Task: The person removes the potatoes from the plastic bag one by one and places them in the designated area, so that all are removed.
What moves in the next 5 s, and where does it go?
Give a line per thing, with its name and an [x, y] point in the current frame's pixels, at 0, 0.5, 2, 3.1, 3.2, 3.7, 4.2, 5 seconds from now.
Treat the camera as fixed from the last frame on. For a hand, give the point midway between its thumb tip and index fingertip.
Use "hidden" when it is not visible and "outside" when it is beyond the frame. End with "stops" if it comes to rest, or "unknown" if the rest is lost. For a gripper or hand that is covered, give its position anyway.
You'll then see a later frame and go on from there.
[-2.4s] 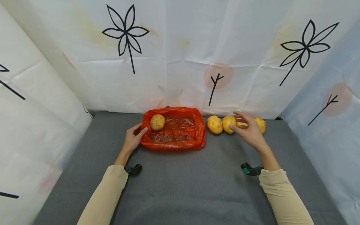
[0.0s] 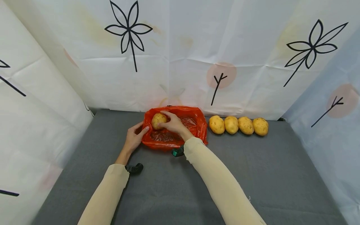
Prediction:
brownish-yellow potato: [159, 121] [159, 121] [173, 121] [227, 124] [234, 123] [263, 124] [282, 125] [276, 129]
right hand: [157, 118] [154, 118] [171, 121] [228, 123] [234, 123] [265, 122] [283, 121] [277, 125]

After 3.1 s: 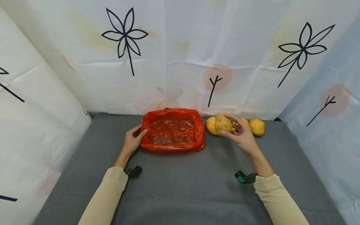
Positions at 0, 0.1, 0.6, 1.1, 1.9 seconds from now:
brownish-yellow potato: [223, 124] [230, 124] [259, 124] [277, 125] [272, 129]
right hand: [224, 124] [230, 124] [260, 122] [278, 121] [273, 124]

